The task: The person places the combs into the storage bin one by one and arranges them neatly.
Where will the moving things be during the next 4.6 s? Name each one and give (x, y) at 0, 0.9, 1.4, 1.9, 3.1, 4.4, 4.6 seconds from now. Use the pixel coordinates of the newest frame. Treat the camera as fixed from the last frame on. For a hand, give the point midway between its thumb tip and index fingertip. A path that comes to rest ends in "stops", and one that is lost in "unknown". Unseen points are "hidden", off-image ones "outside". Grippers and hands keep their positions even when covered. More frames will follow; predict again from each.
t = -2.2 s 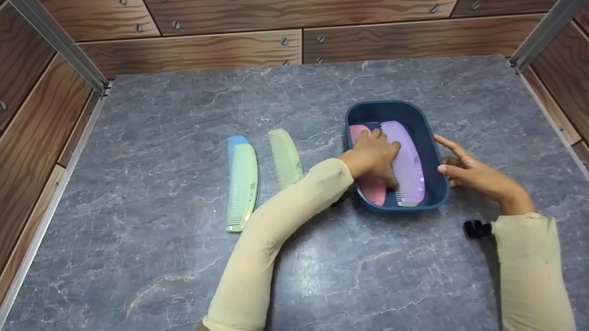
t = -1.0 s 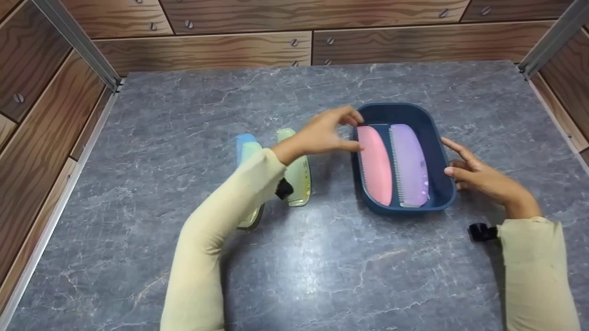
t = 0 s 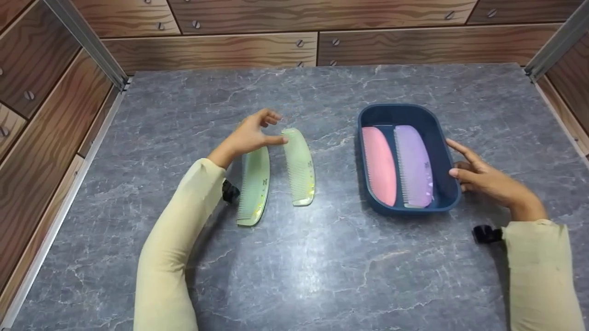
light green comb: (255, 186) (252, 184) (253, 184) (252, 184) (253, 179) (283, 157) (294, 154)
left hand: (294, 136) (269, 153) (264, 158) (263, 159) (264, 154) (288, 125) (299, 121)

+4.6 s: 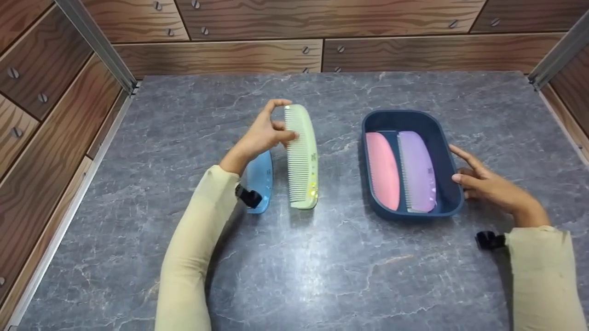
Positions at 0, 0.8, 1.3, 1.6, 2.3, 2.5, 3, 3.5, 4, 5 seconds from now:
light green comb: (302, 156) (344, 148) (365, 147) (374, 147) (384, 148) (388, 148) (389, 156) (387, 159) (384, 159) (380, 163)
left hand: (304, 126) (344, 116) (362, 114) (368, 116) (379, 117) (384, 117) (387, 126) (386, 129) (384, 131) (379, 134)

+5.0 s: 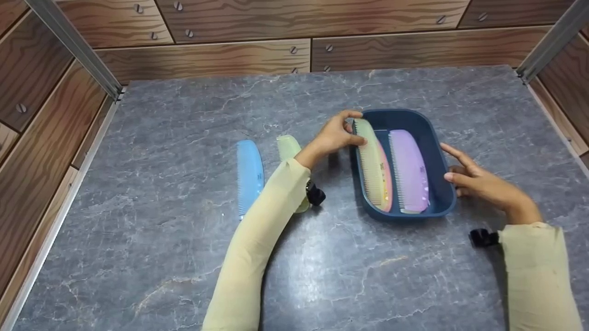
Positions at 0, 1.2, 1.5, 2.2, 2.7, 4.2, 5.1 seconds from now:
blue comb: (250, 177) (250, 177) (250, 177) (250, 177) (250, 177) (250, 177) (239, 184)
left hand: (370, 134) (360, 127) (351, 128) (331, 133) (310, 134) (259, 142) (255, 147)

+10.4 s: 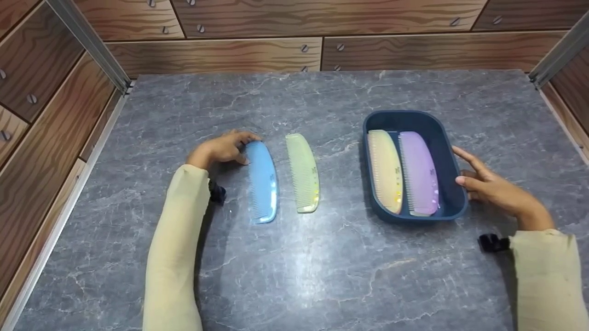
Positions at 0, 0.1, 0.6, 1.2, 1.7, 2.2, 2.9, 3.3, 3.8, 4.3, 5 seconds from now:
blue comb: (263, 182) (263, 182) (264, 184) (265, 186) (267, 187) (267, 185) (269, 181) (272, 184) (278, 179) (281, 180) (284, 180)
left hand: (264, 157) (264, 157) (263, 157) (263, 159) (263, 159) (264, 157) (270, 150) (273, 151) (273, 151) (275, 150) (279, 150)

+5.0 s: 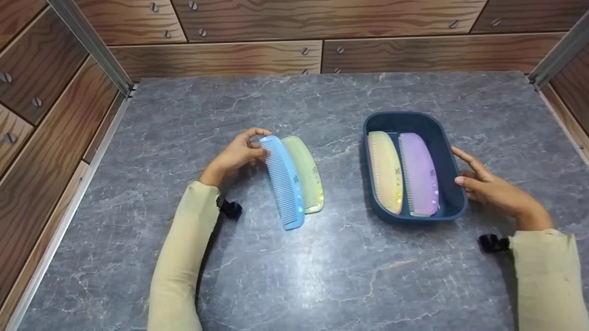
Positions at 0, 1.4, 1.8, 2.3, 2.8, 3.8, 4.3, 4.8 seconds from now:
blue comb: (284, 181) (284, 167) (286, 156) (301, 151) (328, 152) (376, 136) (405, 139) (418, 151)
left hand: (280, 151) (277, 134) (280, 122) (295, 115) (324, 118) (367, 100) (394, 103) (405, 115)

